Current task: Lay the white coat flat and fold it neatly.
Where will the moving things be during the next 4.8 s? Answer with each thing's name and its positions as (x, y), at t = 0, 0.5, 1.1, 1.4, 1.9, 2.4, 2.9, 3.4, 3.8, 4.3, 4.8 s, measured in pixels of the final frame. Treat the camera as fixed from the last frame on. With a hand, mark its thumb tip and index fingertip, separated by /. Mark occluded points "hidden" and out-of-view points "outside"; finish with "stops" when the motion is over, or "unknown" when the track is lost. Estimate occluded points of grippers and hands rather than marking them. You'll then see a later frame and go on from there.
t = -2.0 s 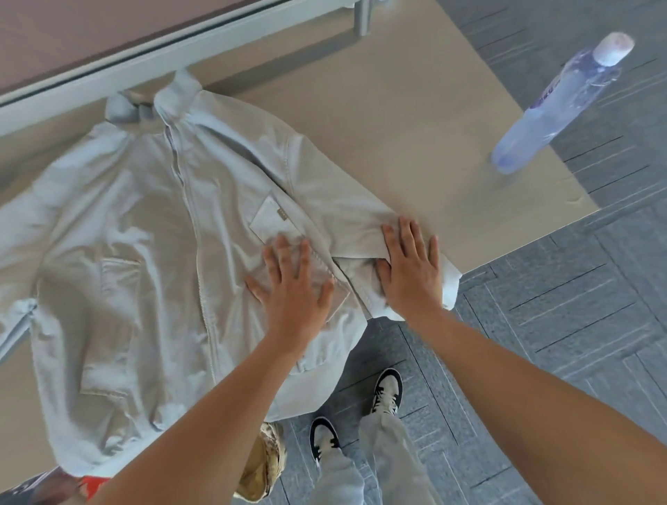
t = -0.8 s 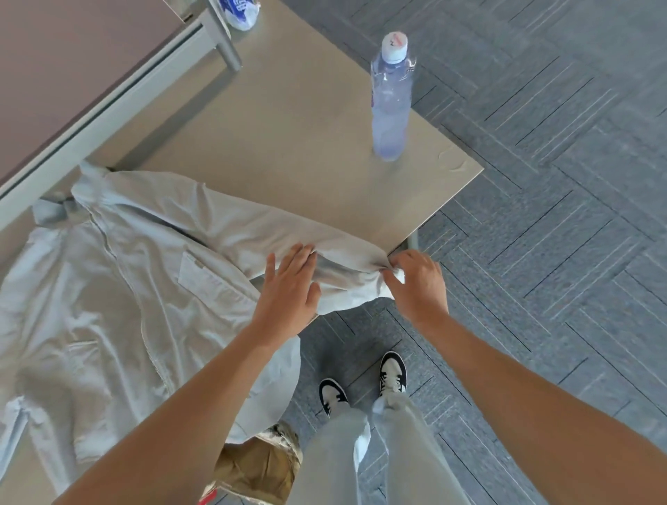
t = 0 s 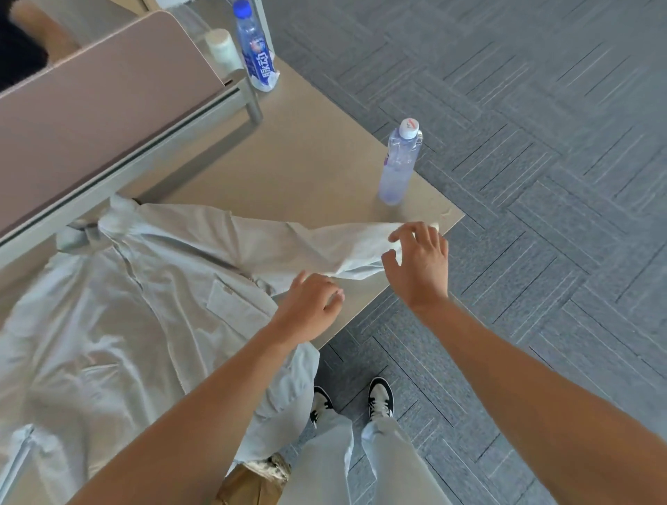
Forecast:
left hand: (338, 292)/(338, 293) (286, 285)/(281, 261) (266, 307)/(259, 270) (301, 302)/(298, 275) (279, 308)/(283, 304) (273, 323)/(275, 316) (274, 323)/(276, 316) (297, 302)/(291, 297) (294, 287)/(281, 258) (260, 259)/(243, 236) (242, 253)/(218, 233)
right hand: (396, 255)/(396, 243) (324, 249)/(328, 218) (322, 265)/(334, 249) (350, 275)/(356, 268) (349, 286)/(356, 272) (355, 267)/(359, 265) (363, 255)/(365, 256) (348, 250)/(357, 235) (345, 259)/(369, 239) (291, 252)/(298, 223) (274, 246)/(284, 221)

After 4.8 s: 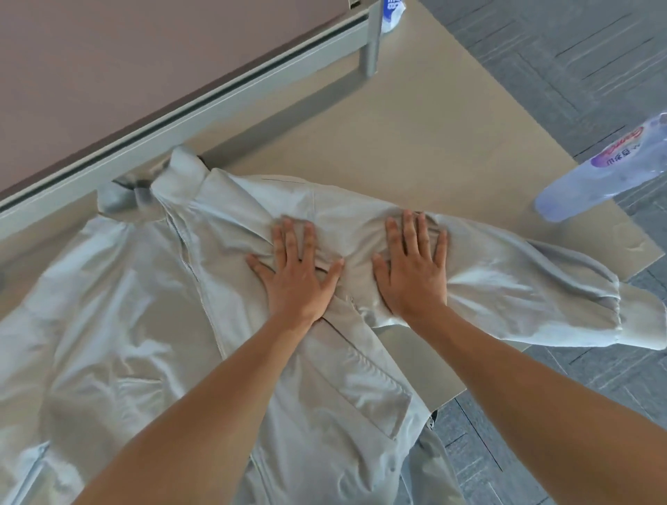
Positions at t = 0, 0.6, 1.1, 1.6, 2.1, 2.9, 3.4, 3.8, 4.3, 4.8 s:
white zip-up coat: (214, 328) (226, 350) (214, 355) (231, 418) (231, 427) (219, 425) (213, 429) (215, 394) (218, 366) (209, 330)
left hand: (338, 256)/(306, 222) (213, 332)/(185, 308) (252, 386)/(217, 354) outside/(289, 492) outside outside/(289, 500) outside/(243, 490) (267, 458)/(235, 418) (187, 324)/(148, 297) (160, 271)/(123, 256)
right hand: (382, 253)/(397, 220) (258, 295)/(262, 255) (297, 367)/(303, 324) (393, 497)/(395, 446) outside/(376, 478) outside/(353, 485) (316, 474)/(318, 435) (298, 407)/(313, 371) (225, 290)/(229, 248) (181, 246)/(186, 209)

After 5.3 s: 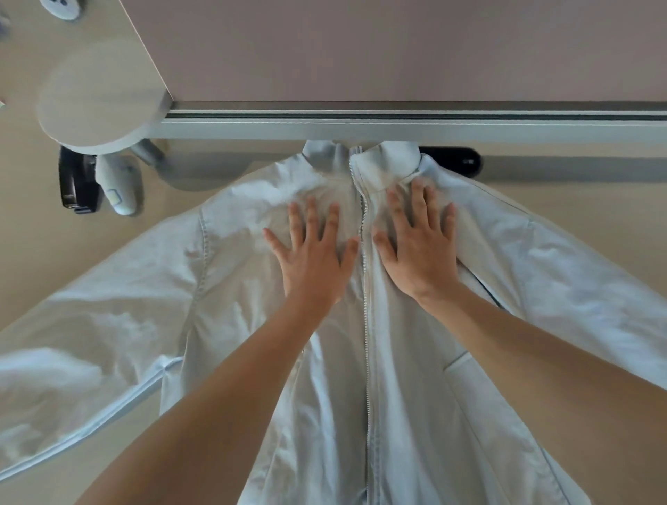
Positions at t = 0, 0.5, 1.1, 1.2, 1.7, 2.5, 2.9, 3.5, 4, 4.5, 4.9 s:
white zip-up coat: (367, 333) (366, 325) (400, 377) (399, 364) (512, 407) outside outside outside outside outside (274, 501)
left hand: (352, 235)/(329, 203) (354, 231)/(337, 196) (423, 282)/(407, 236) (470, 303)/(453, 253) (647, 423)/(632, 361) outside outside outside (538, 403)/(518, 350) (277, 387)/(245, 330) (129, 415)/(95, 373)
right hand: (380, 229)/(398, 192) (384, 222)/(402, 189) (499, 295)/(508, 266) (577, 335)/(592, 305) outside outside outside outside outside (444, 327)/(426, 256) (179, 377)/(156, 337)

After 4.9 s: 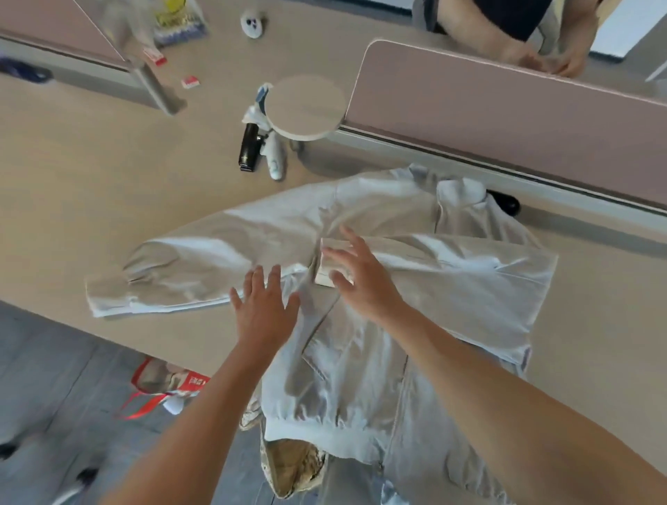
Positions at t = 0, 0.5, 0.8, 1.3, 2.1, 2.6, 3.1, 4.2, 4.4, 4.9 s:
white zip-up coat: (412, 318) (428, 306) (425, 304) (428, 303) (395, 284) (332, 285) (311, 280) (339, 280) (385, 304) (450, 328)
left hand: (293, 291)/(273, 265) (403, 281)/(396, 252) (391, 279)/(379, 251) (386, 272)/(374, 247) (237, 315)/(214, 288) (138, 299)/(110, 285) (140, 287)/(113, 273) (152, 268)/(152, 243) (235, 250)/(242, 221) (475, 256)/(492, 233)
right hand: (334, 274)/(325, 250) (437, 285)/(448, 263) (420, 284)/(443, 257) (420, 270)/(438, 241) (283, 268)/(294, 243) (233, 278)/(244, 250) (236, 277)/(244, 248) (279, 275)/(285, 252) (346, 292)/(353, 269) (496, 331)/(507, 306)

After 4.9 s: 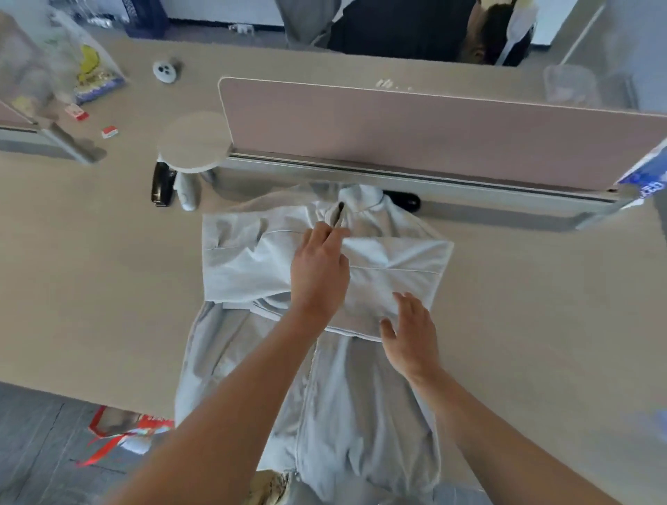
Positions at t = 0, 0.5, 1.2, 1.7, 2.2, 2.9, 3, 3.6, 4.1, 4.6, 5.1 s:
white zip-up coat: (318, 328) (331, 323) (324, 318) (327, 315) (330, 314) (325, 331) (325, 331) (325, 331) (327, 335) (317, 376) (315, 426)
left hand: (330, 258)/(344, 234) (402, 333)/(403, 310) (339, 308)/(330, 282) (330, 273)/(318, 246) (329, 274)/(317, 246) (266, 427)/(260, 390) (259, 447)/(254, 409) (214, 479)/(206, 447) (209, 463)/(216, 457) outside/(202, 501) outside
right hand: (385, 325)/(396, 299) (439, 339)/(450, 320) (373, 294)/(388, 271) (358, 271)/(375, 250) (358, 272)/(376, 254) (381, 454)/(399, 427) (381, 467)/(399, 441) outside/(400, 501) (392, 501)/(393, 502) outside outside

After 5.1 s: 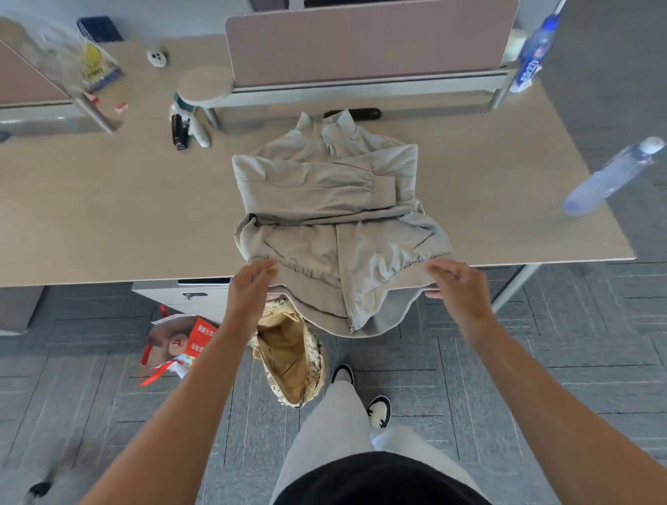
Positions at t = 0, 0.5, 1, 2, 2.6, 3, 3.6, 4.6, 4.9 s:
white zip-up coat: (337, 224) (333, 194) (329, 154) (325, 182) (326, 182) (326, 171) (325, 175) (341, 201) (336, 205)
left hand: (276, 267)/(278, 263) (267, 183)/(273, 182) (259, 74)/(264, 78) (323, 145)/(317, 130) (322, 143)/(314, 129) (319, 147)/(306, 135) (322, 145)/(310, 134) (356, 176)/(346, 165) (366, 185)/(353, 173)
right hand: (429, 268)/(425, 262) (424, 169)/(420, 168) (383, 51)/(381, 59) (338, 143)/(348, 128) (341, 138)/(354, 121) (363, 140)/(377, 125) (335, 138)/(352, 126) (387, 172)/(405, 154) (420, 181)/(446, 173)

